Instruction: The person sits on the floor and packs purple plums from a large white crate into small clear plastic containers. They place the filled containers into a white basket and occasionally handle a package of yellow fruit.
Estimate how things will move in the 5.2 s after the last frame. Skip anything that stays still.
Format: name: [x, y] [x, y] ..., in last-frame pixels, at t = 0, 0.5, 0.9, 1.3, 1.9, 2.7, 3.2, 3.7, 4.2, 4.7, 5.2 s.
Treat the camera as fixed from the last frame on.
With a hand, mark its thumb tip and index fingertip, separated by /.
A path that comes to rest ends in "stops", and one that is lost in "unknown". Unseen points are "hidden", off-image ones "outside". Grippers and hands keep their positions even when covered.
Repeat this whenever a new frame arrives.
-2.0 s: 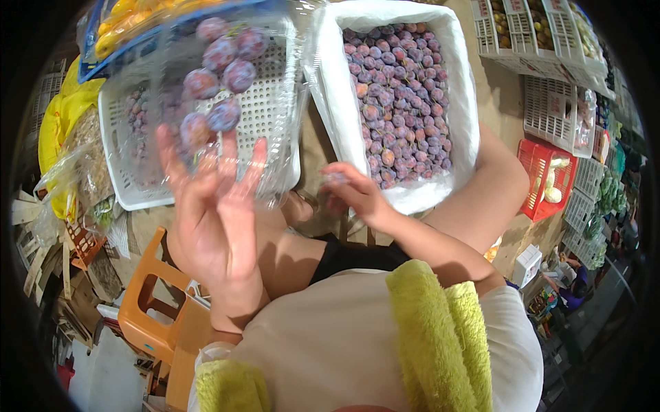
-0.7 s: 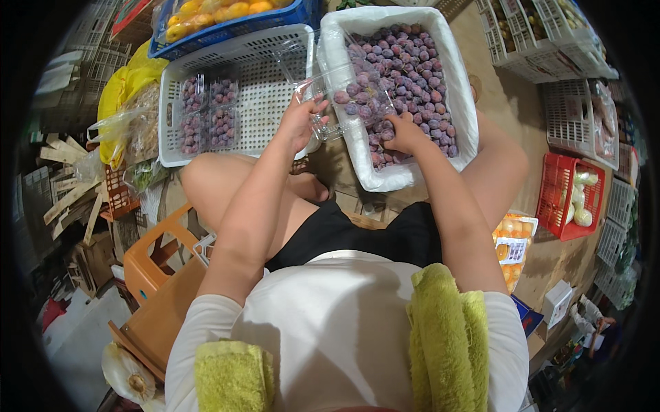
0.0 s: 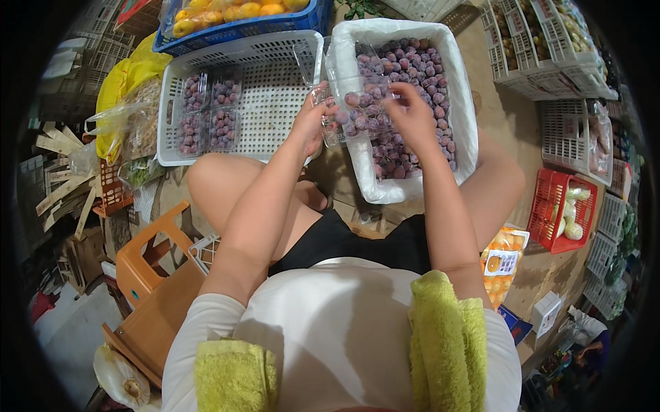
clear plastic clamshell container: [359, 107] [360, 106] [359, 104] [361, 104] [351, 107] [357, 105] [349, 105] [353, 102] [350, 102] [353, 102] [346, 103]
left hand: [329, 111]/[325, 85] [322, 106]/[313, 84] [321, 108]/[314, 85] [323, 108]/[315, 85] [312, 92]/[316, 85] [317, 90]/[327, 91] [308, 92]/[321, 87] stops
right hand: [385, 110]/[390, 90] [380, 174]/[393, 142] [398, 171]/[399, 149] [406, 145]/[409, 132] [404, 153]/[415, 131] [409, 133]/[418, 121] [399, 120]/[411, 110] [399, 161]/[422, 141] [400, 166]/[415, 142] [409, 162]/[407, 143] [362, 108]/[364, 87]

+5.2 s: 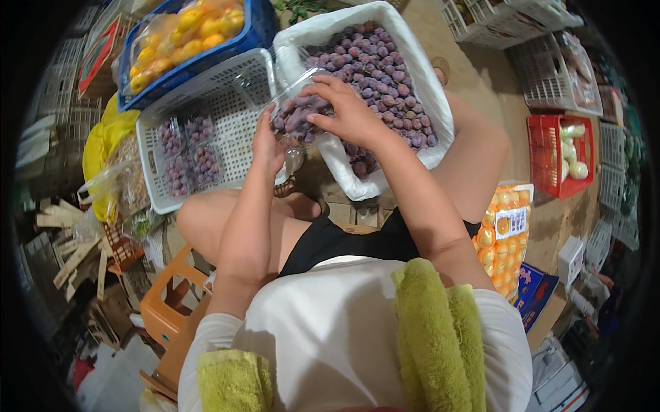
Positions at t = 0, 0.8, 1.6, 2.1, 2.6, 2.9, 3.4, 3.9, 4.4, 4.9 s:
right hand: [319, 114]/[315, 93] [385, 127]/[388, 110] [369, 128]/[369, 113] [375, 123]/[374, 112] [320, 107]/[325, 86] [360, 121]/[375, 99] [357, 140]/[365, 117] [365, 133]/[369, 123] [301, 116]/[296, 98] [310, 108]/[313, 78]

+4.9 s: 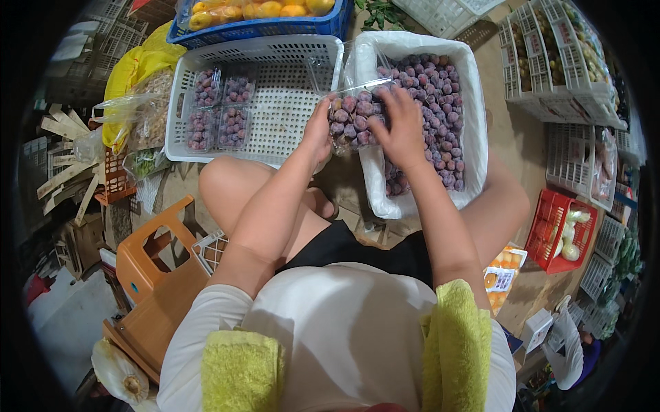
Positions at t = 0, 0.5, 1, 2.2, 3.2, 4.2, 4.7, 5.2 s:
clear plastic clamshell container: [363, 115] [363, 114] [360, 117] [365, 118] [363, 119] [364, 117] [365, 128] [379, 124]
left hand: [327, 99]/[341, 96] [326, 98]/[339, 94] [328, 95]/[342, 93] [329, 97]/[340, 97] [333, 94]/[348, 96] [317, 88]/[340, 88] [336, 134]/[328, 107] [348, 145]/[340, 108]
right hand: [372, 116]/[386, 89] [351, 133]/[353, 113] [360, 136]/[364, 117] [390, 162]/[396, 150] [391, 130]/[392, 113] [404, 81]/[402, 73] [408, 139]/[407, 136] [414, 146]/[413, 144]

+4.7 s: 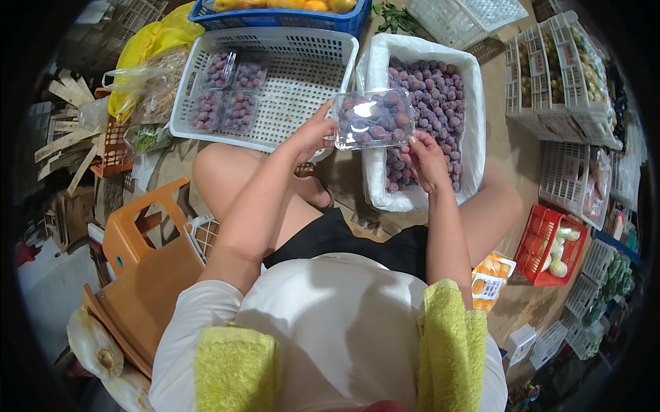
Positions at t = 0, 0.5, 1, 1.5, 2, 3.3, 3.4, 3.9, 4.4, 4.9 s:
clear plastic clamshell container: [373, 118] [387, 117] [344, 70] [240, 92] [225, 104] [221, 102] [221, 102] [221, 102] hidden hidden
clear plastic clamshell container: hidden hidden [226, 180] [226, 180] [226, 180] [229, 187] [233, 183] [167, 162] [512, 286] [466, 156]
wrapped white box of yellow fruit: [489, 281] [489, 281] [489, 281] [489, 281] [489, 281] [489, 281] [489, 281] [489, 281] [489, 281] [462, 302]
left hand: [345, 123]/[339, 99] [354, 135]/[350, 101] [334, 75]/[339, 77] [245, 106]/[246, 106] [255, 104]/[225, 110] [259, 217]/[262, 194] [256, 214]/[259, 191] [178, 151]/[151, 144] [469, 259]/[504, 142] [410, 135]/[420, 82]
right hand: [412, 136]/[411, 134] [416, 145]/[415, 143] [401, 101]/[401, 94] [376, 91]/[381, 81] [401, 114]/[407, 109] [428, 161]/[432, 149] [437, 169]/[442, 157] [446, 175]/[449, 160] [487, 198]/[522, 185] [418, 312]/[428, 314]

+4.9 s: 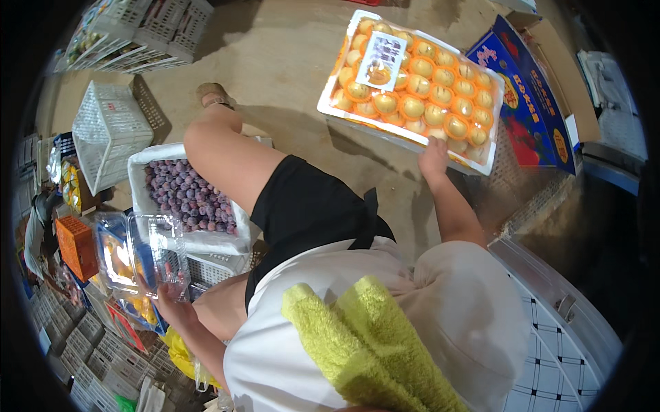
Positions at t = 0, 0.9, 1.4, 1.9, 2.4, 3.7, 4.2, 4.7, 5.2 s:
clear plastic clamshell container: [155, 254] [150, 321] [139, 299] [127, 281] [139, 302] [159, 296] [143, 305] [144, 301] [167, 276]
wrapped white box of yellow fruit: [412, 91] [411, 90] [407, 104] [386, 116] [376, 109] [354, 111] [353, 125] [357, 120] [295, 118]
left hand: [165, 285]/[140, 274] [161, 343]/[158, 332] [153, 322]/[150, 309] [131, 305]/[132, 295] [153, 333]/[157, 324] [163, 316]/[166, 309] [166, 331]/[167, 324] [163, 324]/[157, 320] [179, 286]/[164, 290]
right hand: [423, 152]/[429, 137] [479, 152]/[476, 156] [446, 183]/[449, 185] [395, 203]/[398, 203] [363, 32]/[381, 21] [404, 58]/[411, 59] [449, 123]/[456, 130] [424, 82]/[433, 73] [208, 207]/[184, 199]

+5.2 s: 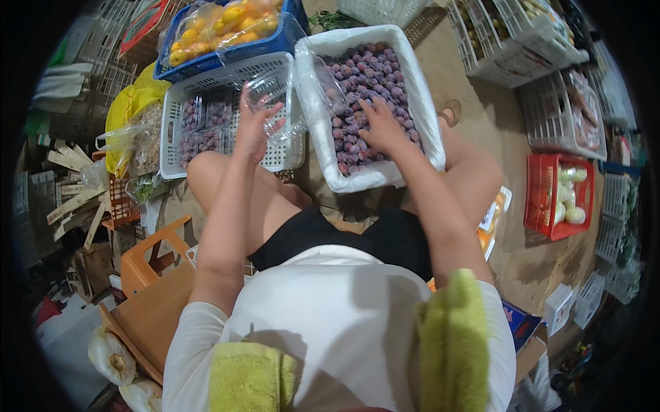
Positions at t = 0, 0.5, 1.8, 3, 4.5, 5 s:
clear plastic clamshell container: [294, 100] [281, 104] [314, 119] [283, 99] [303, 117] [306, 116]
left hand: [269, 111]/[249, 86] [262, 117]/[243, 102] [288, 112]/[286, 107] [272, 113]/[272, 103] [270, 114]/[275, 107] [274, 113]/[281, 107]
right hand: [361, 131]/[363, 100] [337, 130]/[337, 106] [358, 123]/[370, 107] [341, 142]/[339, 130] [335, 150]/[341, 138] [342, 154]/[339, 137]

